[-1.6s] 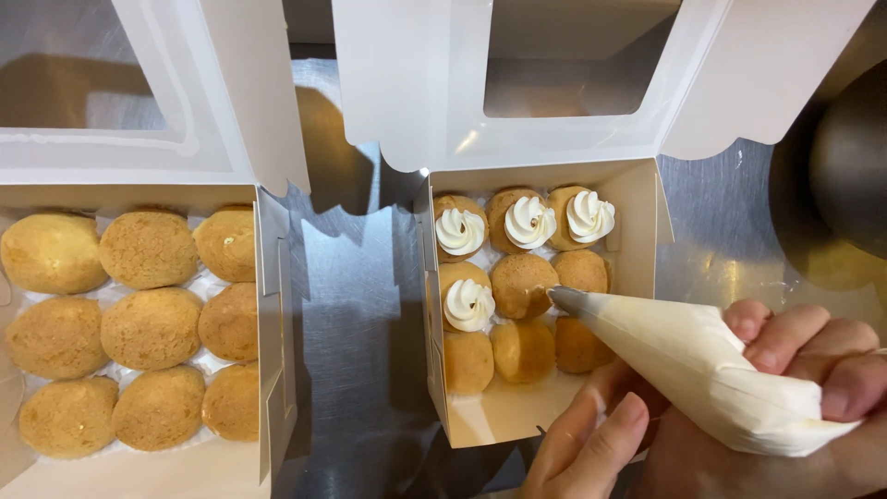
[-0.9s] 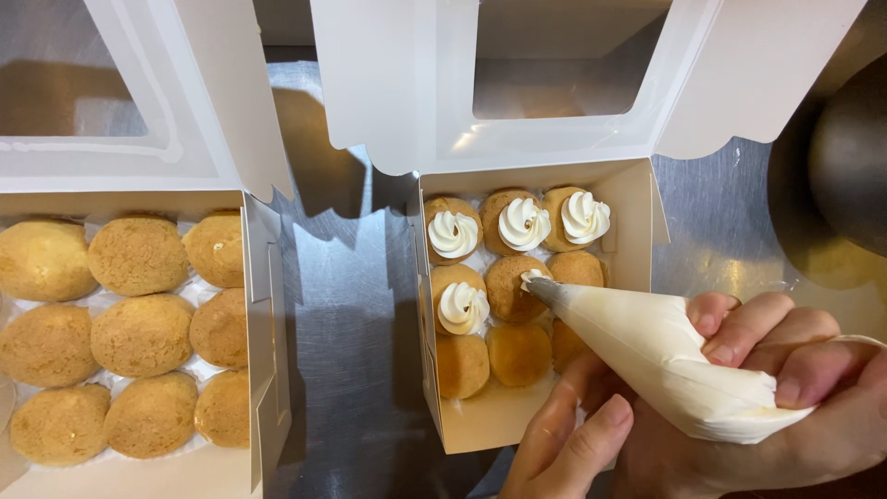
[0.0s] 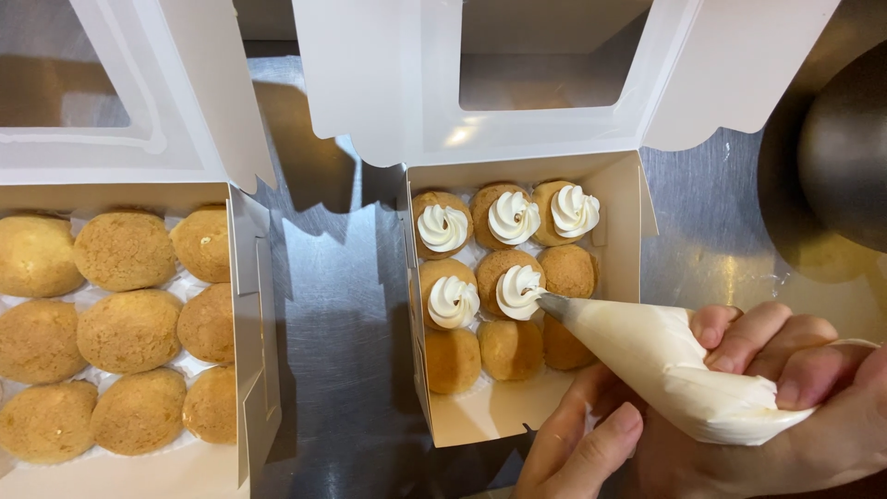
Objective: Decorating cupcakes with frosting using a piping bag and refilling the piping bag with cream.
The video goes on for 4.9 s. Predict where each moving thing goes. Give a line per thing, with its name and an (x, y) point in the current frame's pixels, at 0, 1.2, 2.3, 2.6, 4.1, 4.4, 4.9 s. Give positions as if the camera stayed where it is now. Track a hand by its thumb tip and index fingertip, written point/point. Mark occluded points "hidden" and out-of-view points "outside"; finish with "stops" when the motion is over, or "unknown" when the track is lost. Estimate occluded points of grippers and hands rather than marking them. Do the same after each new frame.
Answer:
piping bag of white cream: (672, 363) (712, 346) (703, 362) (709, 354) (534, 496) outside outside
left hand: (624, 426)/(640, 359) (670, 402)/(692, 345) (676, 428)/(695, 369) (663, 418)/(682, 350) outside/(542, 458) outside/(530, 473) outside/(541, 487)
right hand: (851, 345)/(803, 391) outside/(839, 380) (823, 344)/(830, 401) outside/(847, 407) outside outside outside

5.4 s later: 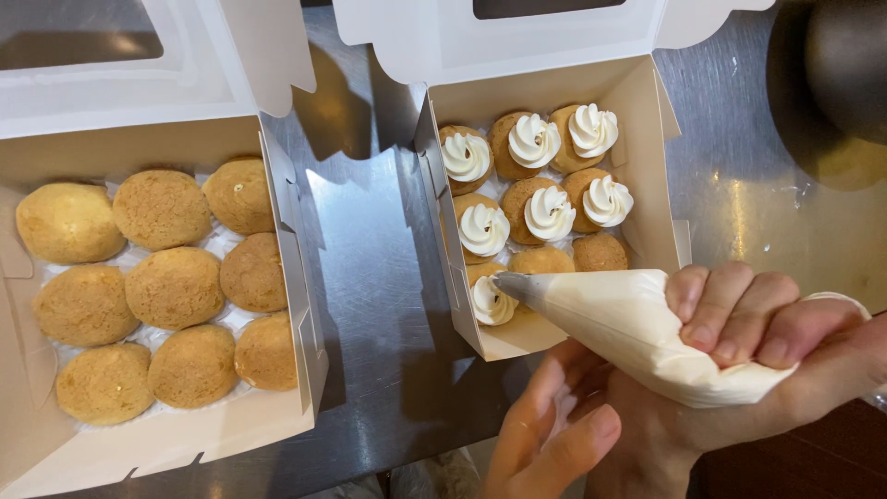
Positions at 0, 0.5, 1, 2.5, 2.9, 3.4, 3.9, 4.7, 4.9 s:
piping bag of white cream: (644, 333) (689, 334) (681, 331) (740, 340) (728, 323) (722, 330) (727, 340) outside outside
left hand: (602, 433)/(614, 335) (664, 433)/(666, 345) (656, 431)/(662, 339) (715, 419)/(725, 350) (713, 407)/(716, 332) (701, 418)/(712, 342) (714, 423)/(725, 352) outside unknown
right hand: outside/(778, 363) outside/(823, 356) (717, 266)/(819, 338) (735, 316)/(848, 365) (739, 354)/(846, 359) (743, 306)/(834, 351) (743, 310)/(842, 363) outside outside/(744, 339)

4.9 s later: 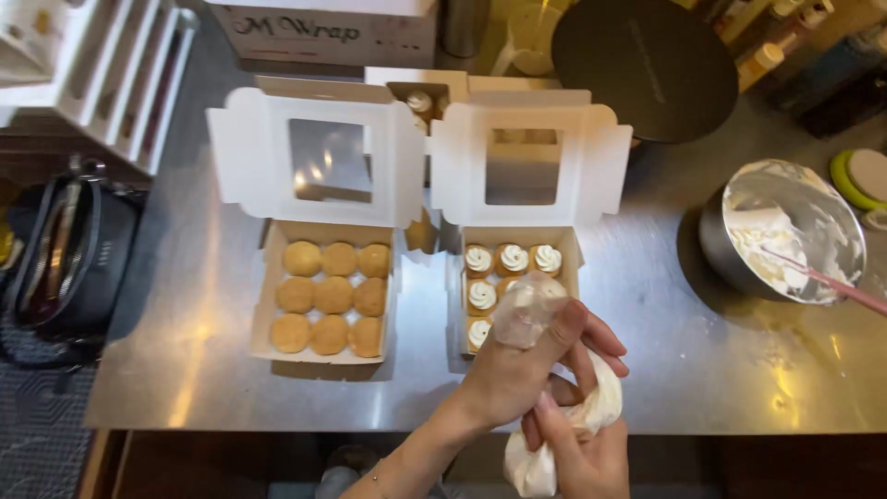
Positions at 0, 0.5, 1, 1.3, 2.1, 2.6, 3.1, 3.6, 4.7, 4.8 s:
piping bag of white cream: (575, 402) (238, 358) (279, 271) (275, 252) (255, 220) (244, 214) (244, 226) (255, 226) (296, 218) (293, 217)
left hand: (572, 307)/(600, 358) (213, 117)/(259, 204) (246, 304)/(213, 210) (264, 250)/(259, 219) (223, 264)/(298, 248) (211, 258)/(290, 244) (230, 287)/(298, 268) (222, 273)/(300, 258) (242, 251)/(320, 247) (236, 252)/(316, 243)
right hand: (542, 409)/(564, 330) (214, 322)/(204, 259) (354, 252)/(339, 238) (325, 241)/(283, 271) (284, 188)/(267, 231) (270, 180)/(256, 230) (278, 191)/(253, 239) (287, 189)/(268, 239) (324, 184)/(308, 228) (320, 182)/(305, 228)

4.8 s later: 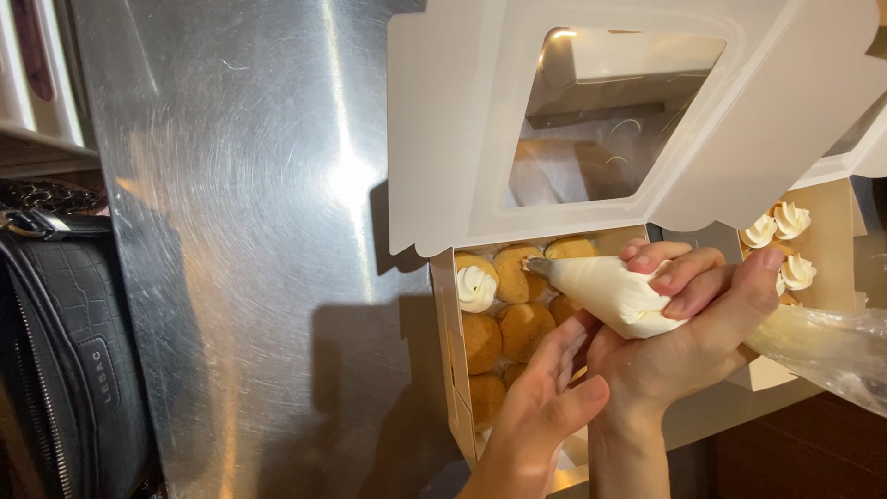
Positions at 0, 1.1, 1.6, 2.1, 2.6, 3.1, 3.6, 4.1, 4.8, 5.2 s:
piping bag of white cream: (626, 295) (642, 306) (734, 313) (691, 303) (680, 306) (677, 314) (692, 301) (620, 372) (555, 397) (547, 426)
left hand: (592, 392)/(610, 313) (620, 399)/(629, 328) (653, 405)/(672, 335) (670, 385)/(668, 320) (651, 400)/(655, 323) (653, 406)/(654, 334) (666, 389)/(666, 324) outside/(579, 389) outside/(543, 399) outside/(534, 423)
right hand: (774, 260)/(693, 328) (784, 267)/(714, 336) (874, 277)/(810, 346) (847, 290)/(757, 333) (836, 285)/(749, 337) (833, 289)/(754, 343) (859, 286)/(766, 336) (774, 321)/(696, 403) (724, 376)/(643, 440) (706, 394)/(636, 464)

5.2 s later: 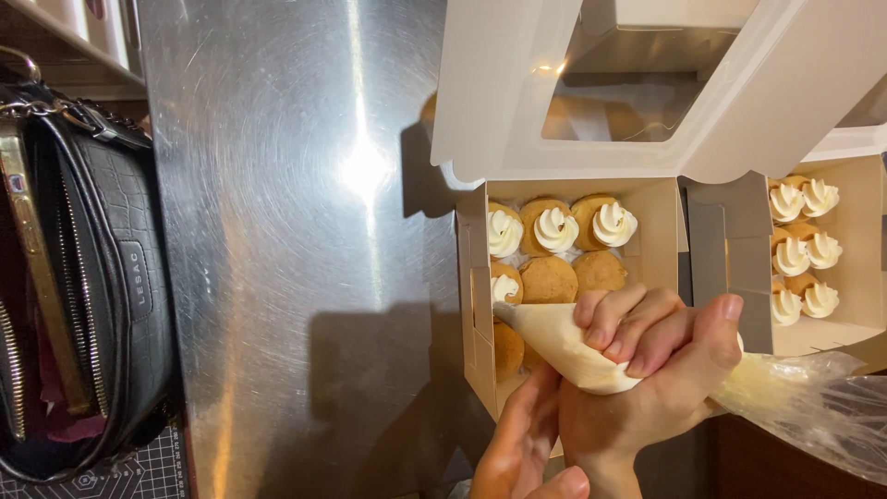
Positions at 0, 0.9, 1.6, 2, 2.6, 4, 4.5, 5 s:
piping bag of white cream: (575, 347) (664, 329) (656, 319) (642, 338) (660, 332) (695, 315) (691, 333) (710, 326)
left hand: (581, 482)/(560, 364) (635, 456)/(618, 353) (642, 433)/(625, 338) (638, 456)/(621, 353) (659, 439)/(640, 352) (687, 407)/(678, 338) (676, 431)/(669, 354) (701, 422)/(696, 345)
right hand: (741, 309)/(664, 383) (872, 317)/(761, 366) (853, 299)/(746, 356) (827, 305)/(736, 369) (843, 302)/(748, 362) outside/(787, 356) outside/(775, 368) outside/(803, 368)

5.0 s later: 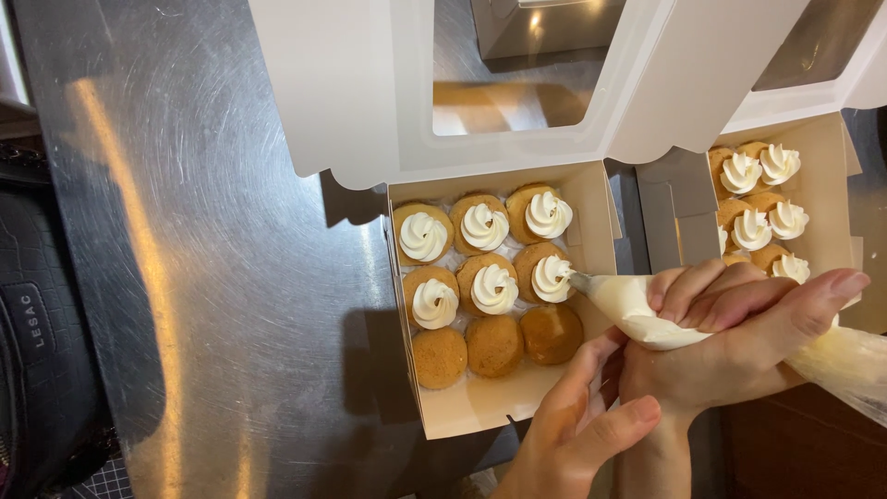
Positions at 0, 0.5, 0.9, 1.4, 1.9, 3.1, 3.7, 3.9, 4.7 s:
piping bag of white cream: (644, 312) (657, 387) (524, 426) (502, 441) (478, 459) (562, 451) (570, 410) (569, 413) (580, 415)
left hand: (638, 416)/(644, 329) outside/(628, 386) outside/(522, 420) outside/(505, 435) outside/(493, 444) outside/(534, 438) outside/(563, 409) outside/(560, 414) outside/(572, 415)
right hand: (859, 306)/(744, 350) outside/(751, 378) (718, 462)/(613, 452) (694, 478)/(599, 470) (674, 483)/(577, 489) (791, 489)/(666, 485) (767, 451)/(664, 437) (775, 445)/(664, 438) (787, 436)/(679, 441)

